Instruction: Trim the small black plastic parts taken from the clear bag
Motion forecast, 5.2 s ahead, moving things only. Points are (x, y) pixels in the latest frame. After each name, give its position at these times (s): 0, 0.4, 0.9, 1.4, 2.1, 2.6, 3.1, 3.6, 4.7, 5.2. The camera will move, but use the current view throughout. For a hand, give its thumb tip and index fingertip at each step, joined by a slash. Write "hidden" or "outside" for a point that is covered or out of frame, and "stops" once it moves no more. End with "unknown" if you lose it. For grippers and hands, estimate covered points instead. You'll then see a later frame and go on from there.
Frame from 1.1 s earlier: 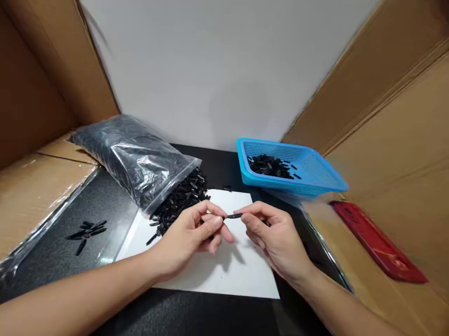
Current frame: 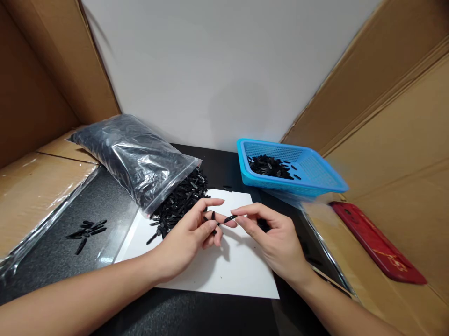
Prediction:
small black plastic part: hidden hidden hidden hidden hidden (224, 231) (228, 215) (230, 215) hidden hidden
handful of black plastic parts: (213, 222) (214, 220) (215, 222) (218, 225) (211, 234) (212, 230) (214, 226) (215, 225) (213, 229) (208, 228)
handful of black plastic parts: (262, 224) (264, 224) (263, 222) (264, 227) (261, 225) (257, 231) (261, 223) (264, 223) (276, 234) hidden
left hand: (222, 219)/(226, 206) (225, 214)/(229, 218) (228, 218)/(232, 212) (227, 220)/(229, 212) (221, 245)/(234, 220) (230, 220)/(229, 236) (234, 256)/(236, 276) (224, 223)/(223, 219) (226, 219)/(222, 218) (220, 224)/(223, 212)
right hand: (236, 216)/(231, 215) (237, 211)/(236, 221) (238, 211)/(241, 221) (251, 197)/(258, 219) (233, 219)/(226, 217) (227, 228)/(219, 227) (233, 216)/(229, 220) (237, 214)/(239, 226) (276, 216)/(285, 230) (234, 220)/(226, 222)

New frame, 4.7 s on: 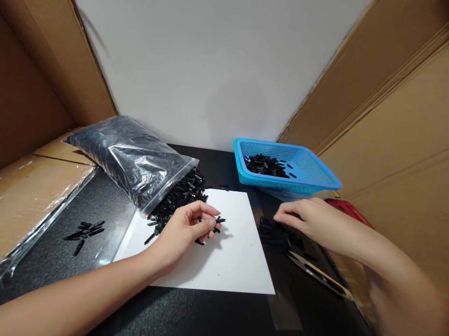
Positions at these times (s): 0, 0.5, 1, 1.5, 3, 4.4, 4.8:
small black plastic part: (221, 220) (223, 220) (227, 218) (232, 216) hidden hidden hidden
handful of black plastic parts: hidden hidden hidden hidden (255, 231) (272, 218) (269, 222)
left hand: (222, 218)/(219, 217) (217, 223)/(220, 211) (219, 220)/(223, 215) (223, 222)/(229, 217) (227, 226)/(221, 222) (216, 210)/(218, 213) (230, 213)/(227, 211)
right hand: (272, 214)/(280, 227) (230, 219)/(223, 221) (233, 215)/(228, 218) (236, 207)/(239, 220) (229, 225)/(223, 224) (249, 207)/(251, 218) (254, 196)/(257, 213)

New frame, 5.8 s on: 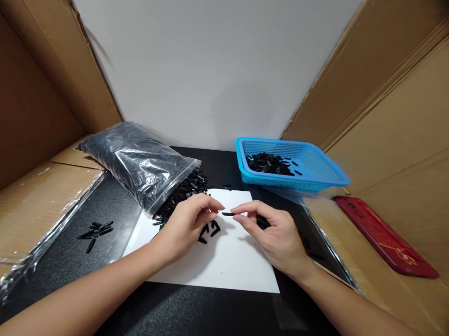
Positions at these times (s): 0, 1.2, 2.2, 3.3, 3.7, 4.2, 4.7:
small black plastic part: hidden hidden (227, 219) (234, 211) (233, 210) hidden hidden
left hand: (218, 212)/(223, 214) (213, 207)/(213, 205) (222, 220)/(221, 229) (239, 240)/(221, 271) (218, 221)/(230, 208) (228, 214)/(221, 212) (229, 223)/(221, 215)
right hand: (236, 215)/(231, 215) (236, 208)/(233, 213) (234, 215)/(230, 220) (239, 206)/(240, 214) (238, 206)/(242, 218) (253, 200)/(260, 216) (234, 219)/(226, 217)

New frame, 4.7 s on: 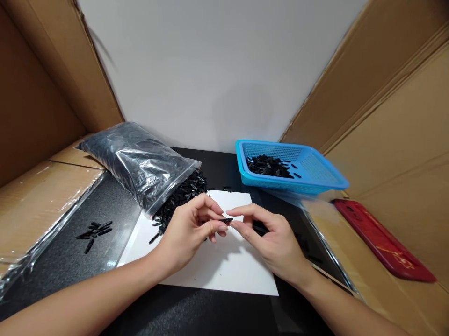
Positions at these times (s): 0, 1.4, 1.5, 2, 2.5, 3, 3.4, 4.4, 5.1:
left hand: (229, 224)/(222, 216) (225, 217)/(230, 207) (224, 215)/(230, 207) (223, 203)/(225, 209) (233, 219)/(229, 222) (233, 218)/(228, 221) (228, 219)/(229, 221) (224, 222)/(211, 176) (226, 218)/(223, 186)
right hand: (234, 220)/(226, 218) (237, 219)/(233, 224) (237, 220)/(232, 223) (236, 213)/(233, 218) (237, 214)/(231, 213) (237, 216)/(230, 214) (238, 215)/(231, 215) (229, 224)/(222, 221) (236, 213)/(236, 224)

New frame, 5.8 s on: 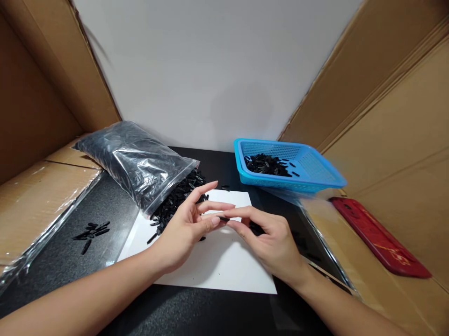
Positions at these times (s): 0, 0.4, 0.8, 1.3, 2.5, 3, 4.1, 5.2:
left hand: (225, 214)/(219, 184) (225, 215)/(223, 191) (227, 216)/(229, 198) (233, 222)/(232, 200) (201, 199)/(200, 197) (207, 211)/(204, 214) (227, 213)/(222, 223) (224, 214)/(223, 217)
right hand: (231, 220)/(223, 219) (230, 220)/(220, 216) (230, 218)/(222, 213) (231, 218)/(224, 219) (218, 197)/(216, 202) (217, 221)/(218, 227) (223, 218)/(219, 220) (225, 218)/(229, 225)

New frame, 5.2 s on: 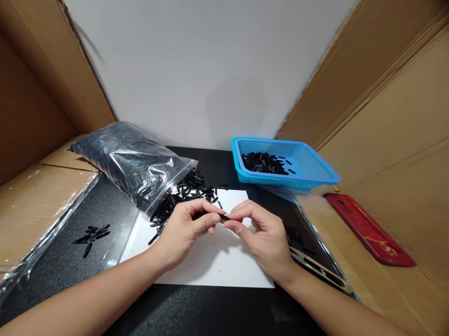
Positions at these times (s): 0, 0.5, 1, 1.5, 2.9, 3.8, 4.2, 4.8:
small black plastic part: (223, 217) (224, 220) (225, 230) (237, 211) hidden hidden hidden hidden
left hand: (224, 215)/(223, 218) (222, 219)/(223, 223) (225, 220)/(222, 230) (223, 208)/(223, 216) (227, 213)/(226, 220) (225, 219)/(229, 224) (225, 215)/(225, 221) (224, 209)/(222, 222)
right hand: (225, 219)/(229, 225) (227, 219)/(229, 226) (227, 219)/(232, 228) (238, 208)/(245, 216) (232, 219)/(230, 220) (230, 223)/(230, 231) (235, 223)/(238, 236) (231, 221)/(229, 223)

